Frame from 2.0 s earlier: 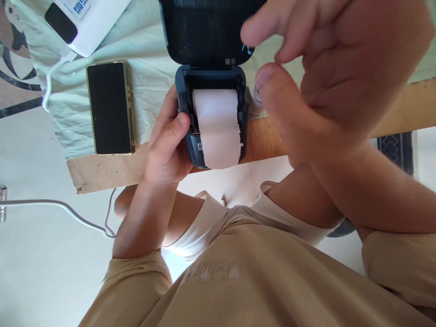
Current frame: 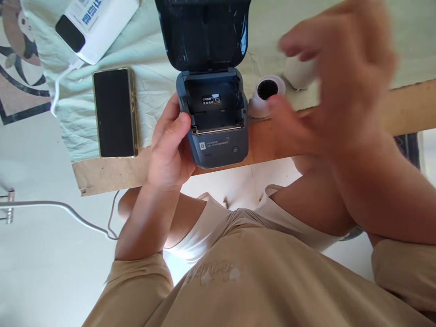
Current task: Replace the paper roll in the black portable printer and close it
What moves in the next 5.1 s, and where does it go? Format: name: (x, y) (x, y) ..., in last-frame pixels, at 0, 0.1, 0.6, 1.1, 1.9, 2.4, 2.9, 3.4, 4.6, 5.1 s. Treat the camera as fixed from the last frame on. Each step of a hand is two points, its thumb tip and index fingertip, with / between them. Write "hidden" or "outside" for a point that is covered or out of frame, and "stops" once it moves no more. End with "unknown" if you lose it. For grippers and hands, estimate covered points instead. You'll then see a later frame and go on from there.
black portable printer: (213, 113) (211, 114) (211, 117) (213, 116) (211, 121) (209, 121) (213, 119) (209, 119) (210, 121) (210, 123)
white paper roll with wide black core: (266, 95) (266, 95) (266, 90) (267, 78) (210, 111) (207, 134) (219, 131) (221, 148) (218, 157) (219, 164)
left hand: (175, 108)/(201, 93) (176, 109)/(201, 93) (169, 108)/(201, 96) (178, 107)/(201, 95) (187, 119)/(198, 99) (182, 129)/(197, 97) (204, 151)/(184, 86) (207, 148)/(195, 102) (189, 136)/(198, 110) (197, 140)/(195, 96)
right hand: (271, 92)/(273, 59) (248, 109)/(243, 75) (255, 116)/(251, 69) (253, 98)/(240, 51) (215, 110)/(215, 120) (213, 153)/(218, 158) (252, 70)/(241, 29) (238, 124)/(233, 114) (226, 136)/(216, 76) (235, 133)/(218, 85)

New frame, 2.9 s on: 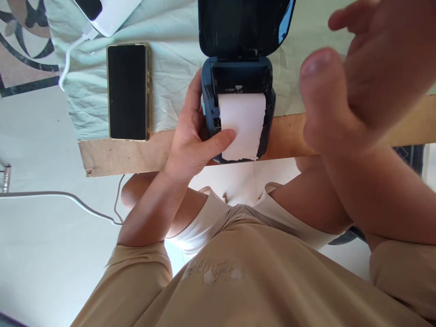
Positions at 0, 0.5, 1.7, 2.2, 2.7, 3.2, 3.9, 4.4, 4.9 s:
black portable printer: (238, 105) (237, 104) (237, 106) (238, 108) (238, 105) (241, 102) (236, 103) (248, 108) (232, 98)
white paper roll with wide black core: (242, 120) (243, 137) (241, 146) (240, 154) (245, 144) (242, 143) (241, 106) (247, 121) (355, 41)
left hand: (225, 139)/(211, 67) (230, 136)/(221, 85) (216, 119)/(225, 93) (224, 124)/(223, 79) (198, 86)/(225, 86) (199, 85)/(221, 94) (195, 90)/(227, 74) (236, 105)/(246, 95) (194, 87)/(218, 78)
right hand: (301, 50)/(294, 2) (269, 112)/(262, 101) (255, 124)/(249, 58) (269, 120)/(253, 67) unknown

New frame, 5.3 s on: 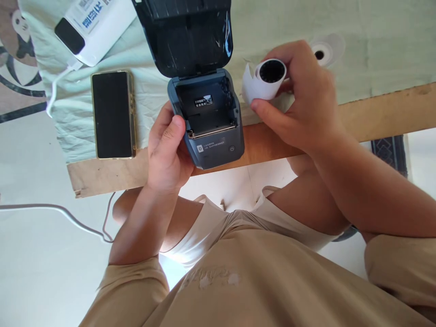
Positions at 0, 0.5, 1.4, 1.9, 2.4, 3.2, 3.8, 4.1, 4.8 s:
white paper roll with narrow core: (324, 54) (324, 54) (326, 49) (226, 104) (199, 113) (216, 131) (219, 153) (214, 161) (215, 154)
white paper roll with wide black core: (265, 80) (253, 98) stops
left hand: (163, 113)/(189, 100) (168, 113)/(192, 100) (170, 115)/(193, 98) (164, 110)/(193, 105) (166, 117)/(191, 109) (214, 153)/(184, 86) (212, 150)/(184, 83) (189, 117)/(201, 105) (169, 109)/(185, 102)
right hand: (255, 109)/(257, 83) (320, 60)/outside (319, 55)/(321, 30) (231, 114)/(191, 92) (214, 109)/(209, 124) unknown

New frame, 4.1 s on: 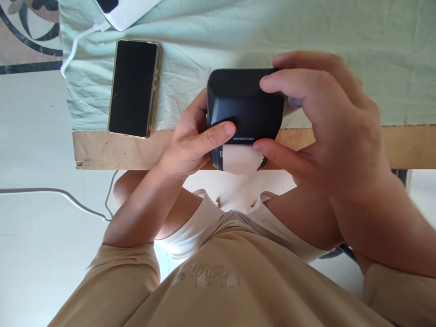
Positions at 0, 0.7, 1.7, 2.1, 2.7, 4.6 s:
black portable printer: (244, 115) (244, 110) (247, 108) (254, 112) (243, 107) (242, 111)
white paper roll with narrow core: (242, 158) (243, 151) (248, 115) (246, 126) hidden (386, 68)
white paper roll with wide black core: (292, 104) (292, 104) (292, 104) (292, 104) (292, 104) (258, 96)
left hand: (229, 105)/(238, 95) (203, 93)/(225, 88) (214, 83)/(242, 78) (233, 87)/(252, 79) (209, 81)/(235, 83) (217, 99)/(233, 77)

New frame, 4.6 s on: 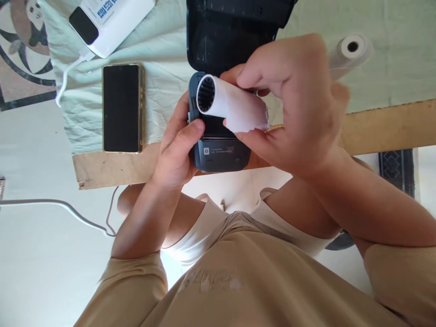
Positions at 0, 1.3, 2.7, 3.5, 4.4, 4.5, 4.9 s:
white paper roll with wide black core: (230, 104) (224, 137) (223, 164) (219, 122) (323, 48) (307, 67) (283, 93)
left hand: (194, 112)/(207, 88) (219, 140)/(207, 96) (172, 100)/(214, 102) (182, 96)/(214, 101) (189, 97)/(221, 107) (185, 92)/(217, 106) (178, 92)/(218, 100)

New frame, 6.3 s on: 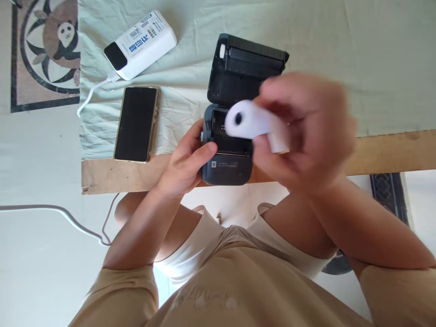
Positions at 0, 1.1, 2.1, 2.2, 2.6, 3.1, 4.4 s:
black portable printer: (230, 136) (227, 137) (228, 139) (229, 140) (223, 136) (227, 132) (221, 134)
white paper roll with narrow core: (255, 124) (231, 152) (229, 171) (229, 173) (223, 167) (226, 145) hidden
left hand: (214, 133)/(223, 124) (224, 160)/(220, 130) (217, 138)/(221, 128) (215, 138)/(220, 124) (176, 116)/(216, 124) (183, 117)/(216, 135) (166, 119)/(218, 119)

